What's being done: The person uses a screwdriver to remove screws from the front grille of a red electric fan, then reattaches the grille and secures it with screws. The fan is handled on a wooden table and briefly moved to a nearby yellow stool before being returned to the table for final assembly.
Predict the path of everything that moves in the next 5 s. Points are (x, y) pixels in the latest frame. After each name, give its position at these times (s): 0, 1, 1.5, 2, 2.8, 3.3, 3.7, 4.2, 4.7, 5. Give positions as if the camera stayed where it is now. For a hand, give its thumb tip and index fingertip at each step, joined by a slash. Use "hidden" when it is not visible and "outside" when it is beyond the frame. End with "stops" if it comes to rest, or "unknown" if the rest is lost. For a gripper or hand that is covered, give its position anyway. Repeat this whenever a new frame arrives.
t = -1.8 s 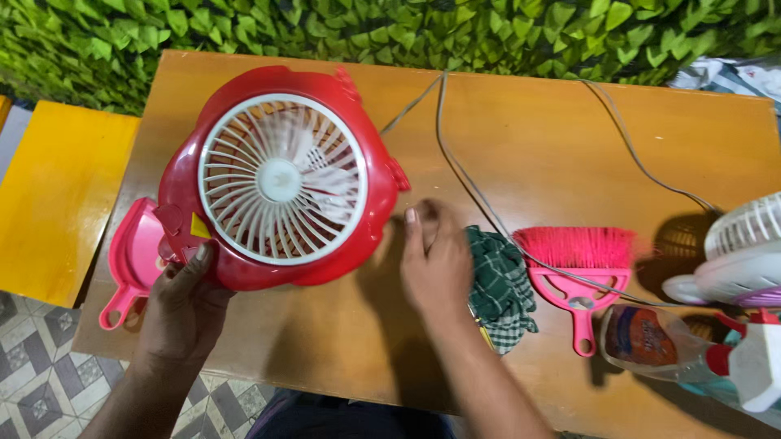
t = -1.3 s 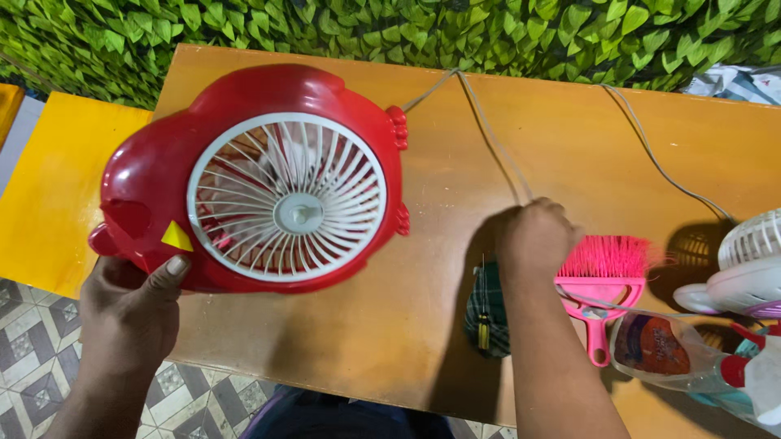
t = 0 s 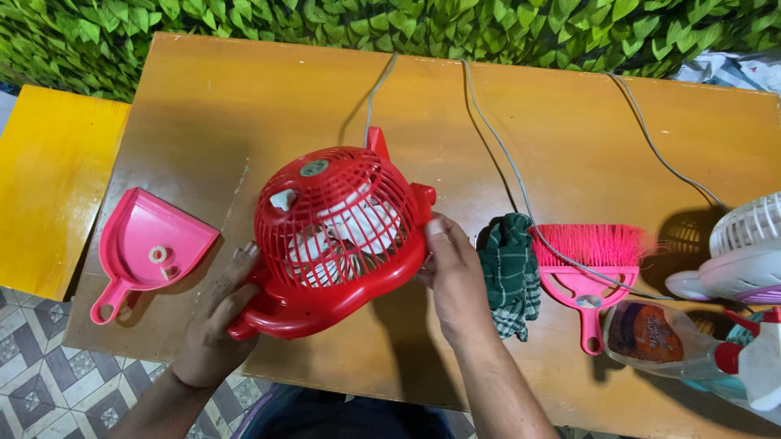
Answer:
red electric fan: (336, 241) (335, 212) (342, 207) (360, 214) (352, 208) stops
yellow and black screwdriver: (481, 322) (481, 322) (414, 326) (387, 374) (338, 405) (324, 394) (318, 398) (269, 437) hidden hidden
left hand: (263, 306)/(256, 286) (236, 264)/(264, 257) (268, 274)/(289, 262) (301, 276)/(313, 268) (316, 284)/(321, 263) (315, 281)/(320, 262) (313, 281)/(320, 261) (315, 284)/(320, 264) stops
right hand: (439, 229)/(421, 217) (461, 320)/(481, 316) (450, 325)/(469, 310) (440, 342)/(440, 335) (390, 339)/(392, 328) (375, 332)/(379, 320) (374, 341)/(377, 327) (334, 359)/(346, 347) (316, 364)/(322, 342) (304, 368)/(302, 341)

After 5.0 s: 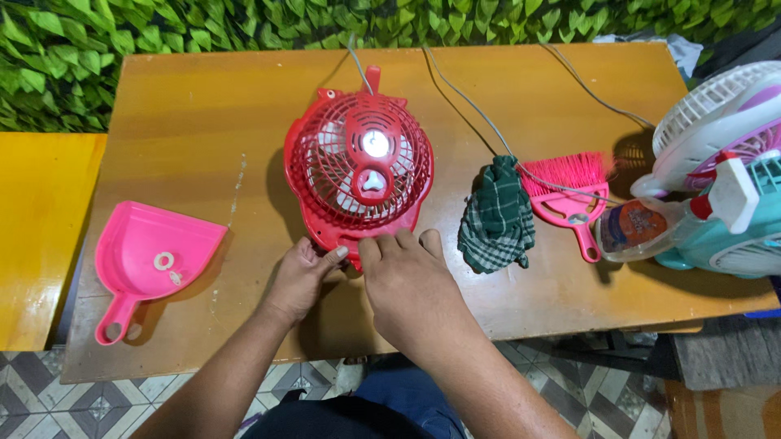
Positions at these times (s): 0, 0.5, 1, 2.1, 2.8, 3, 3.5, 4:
yellow and black screwdriver: hidden hidden hidden hidden (415, 253) (422, 256) (432, 261) (435, 259)
left hand: (343, 251)/(340, 240) (343, 251)/(340, 240) (345, 252)/(342, 241) (342, 251)/(337, 243) (339, 263)/(326, 248) (344, 264)/(337, 249) (344, 262)/(339, 259) (346, 262)/(335, 260)
right hand: (373, 284)/(368, 254) (360, 278)/(388, 259) (371, 288)/(374, 241) (379, 279)/(382, 264) (409, 247)/(411, 245) (419, 251)/(422, 252) (440, 259)/(436, 260) (442, 253)/(438, 257)

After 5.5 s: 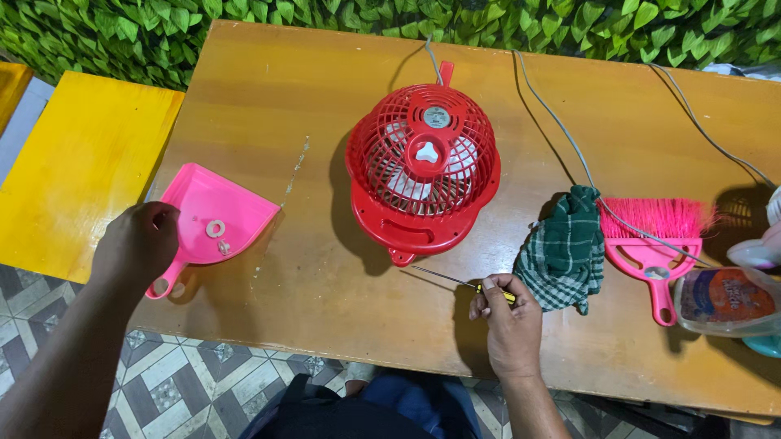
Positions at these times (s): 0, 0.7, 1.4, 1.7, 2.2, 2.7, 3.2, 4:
red electric fan: (422, 168) (416, 165) (385, 161) (384, 153) (387, 164) (386, 167) (382, 172) (383, 173)
yellow and black screwdriver: (480, 288) (489, 281) (483, 279) (520, 252) (528, 156) (500, 169) (506, 208) (519, 209)
left hand: (170, 213)/(169, 213) (389, 258)/(397, 268) (328, 235)/(339, 243) (316, 232)/(324, 235) (312, 227)/(320, 238) (297, 210)/(307, 215) (308, 208)/(314, 183) (310, 210)/(317, 185)
right hand: (486, 282)/(481, 289) (505, 280)/(494, 278) (496, 280)/(485, 272) (527, 257)/(520, 248) (522, 154)/(522, 142) (495, 170)/(496, 152) (501, 213)/(499, 194) (517, 206)/(509, 203)

